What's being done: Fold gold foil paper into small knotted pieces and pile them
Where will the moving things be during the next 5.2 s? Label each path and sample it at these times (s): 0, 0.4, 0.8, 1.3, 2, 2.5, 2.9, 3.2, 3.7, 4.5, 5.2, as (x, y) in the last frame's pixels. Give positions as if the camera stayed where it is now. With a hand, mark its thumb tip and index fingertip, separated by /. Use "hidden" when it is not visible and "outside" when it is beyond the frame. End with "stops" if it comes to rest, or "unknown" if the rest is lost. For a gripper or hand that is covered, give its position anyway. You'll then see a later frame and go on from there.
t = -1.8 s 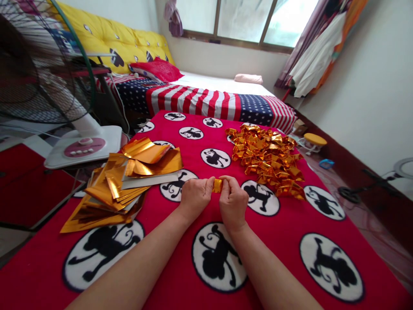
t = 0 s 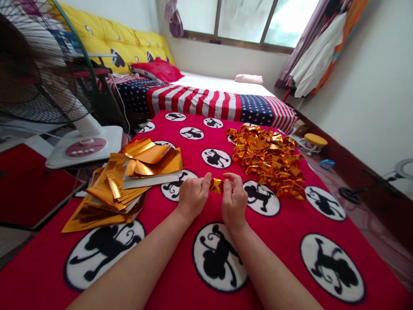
folded gold foil piece: (217, 185) (218, 185) (218, 184) (217, 185) (218, 186) (218, 185) (217, 186) (218, 186) (216, 186) (214, 180) (234, 176)
left hand: (211, 174)/(208, 192) (212, 176)/(208, 190) (210, 181)/(208, 191) (211, 178)/(208, 192) (211, 178)/(208, 190) (211, 177)/(208, 192) (212, 177)/(208, 194) (213, 177)/(209, 193) (210, 177)/(208, 190) (206, 171)/(204, 184) (212, 177)/(207, 183)
right hand: (228, 180)/(224, 176) (228, 180)/(225, 176) (227, 180)/(225, 176) (227, 181)/(223, 177) (227, 180)/(224, 176) (227, 180)/(224, 177) (228, 181)/(224, 177) (227, 180)/(223, 177) (226, 181)/(222, 177) (224, 178)/(224, 183) (247, 172)/(245, 177)

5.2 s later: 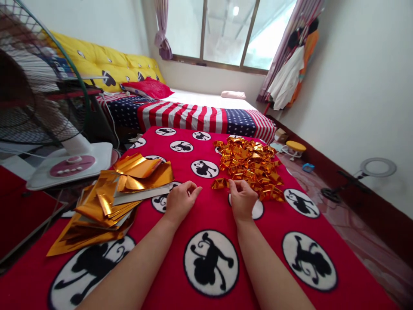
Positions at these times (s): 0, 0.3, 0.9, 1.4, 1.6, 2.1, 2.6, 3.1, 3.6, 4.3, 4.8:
folded gold foil piece: (220, 184) (224, 177) (223, 173) stops
right hand: (231, 180)/(231, 185) (234, 174)/(234, 179) (242, 174)/(241, 172) (257, 176)/(252, 172) (250, 177)/(248, 172) (261, 182)/(252, 174) (262, 191)/(254, 180) (270, 170)/(270, 164) (288, 199)/(280, 186) (276, 190)/(274, 190) (277, 199)/(269, 191)

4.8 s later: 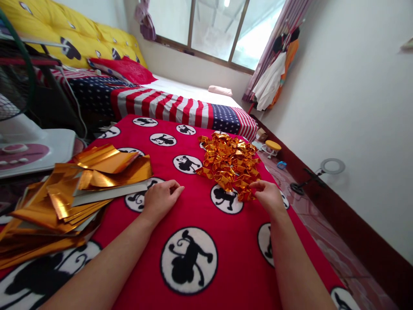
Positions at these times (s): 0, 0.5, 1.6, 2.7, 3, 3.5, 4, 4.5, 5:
folded gold foil piece: (245, 195) (235, 194) (225, 185) stops
left hand: (183, 186)/(179, 191) (182, 187)/(178, 191) (186, 189)/(182, 192) (184, 189)/(183, 194) (184, 190)/(182, 194) (184, 189)/(182, 193) (184, 188)/(182, 191) (140, 160)/(125, 146) (115, 172)/(109, 174)
right hand: (255, 194)/(249, 186) (245, 196)/(243, 201) (229, 185)/(228, 185) unknown

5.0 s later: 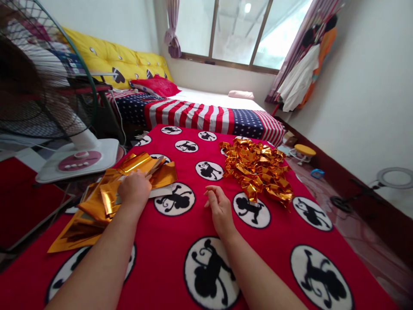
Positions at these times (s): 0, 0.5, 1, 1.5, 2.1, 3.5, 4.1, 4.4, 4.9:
gold foil sheet with white back: (146, 170) (146, 170) (146, 170) (149, 170) (150, 169) (207, 203) stops
left hand: (147, 176)/(142, 177) (153, 174)/(142, 180) (151, 175)/(146, 177) (154, 175)/(144, 179) (150, 175)/(143, 176) (191, 201)/(199, 206) stops
right hand: (211, 191)/(206, 189) (209, 192)/(205, 191) (208, 192)/(204, 192) (208, 192)/(204, 193) (208, 192)/(203, 195) (219, 177)/(221, 172) (248, 178)/(240, 180) (247, 178)/(243, 178) (253, 175)/(242, 176)

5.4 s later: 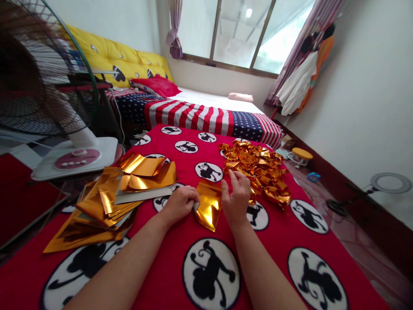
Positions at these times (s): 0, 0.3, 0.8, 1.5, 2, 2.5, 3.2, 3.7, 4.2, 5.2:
folded gold foil piece: (229, 170) (229, 171) (230, 172) (230, 175) (229, 173) (222, 179) (208, 184) (207, 186) (207, 188) (213, 190)
left hand: (191, 202)/(198, 207) (191, 201)/(198, 207) (188, 202)/(198, 208) (204, 214)/(203, 211) (206, 205)/(204, 211) (206, 190)/(204, 198) (208, 181)/(209, 185) (203, 179)/(198, 183) unknown
right hand: (225, 180)/(227, 169) (215, 183)/(225, 173) (217, 185)/(221, 178) (228, 189)/(229, 178) (225, 179)/(225, 173) (227, 184)/(231, 181) (216, 192)/(218, 185) (216, 193)/(217, 186) (216, 192)/(218, 185) (223, 189)/(222, 183)

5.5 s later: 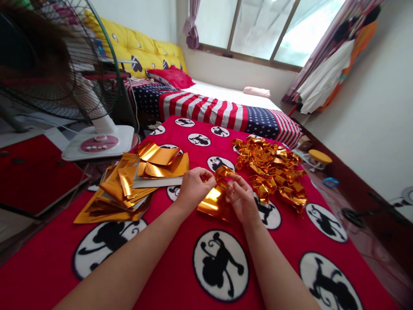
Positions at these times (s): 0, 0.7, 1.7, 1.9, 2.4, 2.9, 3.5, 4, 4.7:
folded gold foil piece: (223, 176) (217, 172) (218, 179) (220, 179) (242, 167) (245, 166) hidden hidden hidden
gold foil sheet with white back: (214, 201) (214, 201) (214, 201) (214, 201) (214, 201) (214, 201) (233, 162) (205, 182) (219, 178)
left hand: (214, 178)/(215, 181) (215, 180)/(213, 183) (220, 183)/(214, 187) (223, 185)/(215, 188) (218, 181)/(215, 187) (211, 182)/(211, 183) (211, 176)/(210, 174) (207, 172)/(208, 171) (209, 170)/(216, 171)
right hand: (234, 183)/(233, 177) (221, 186)/(221, 194) (232, 179)/(230, 181) (233, 179)/(232, 175) (248, 174)/(247, 174) (246, 175)/(246, 174) (249, 175)/(248, 174) (225, 194)/(217, 188) (228, 182)/(227, 186)

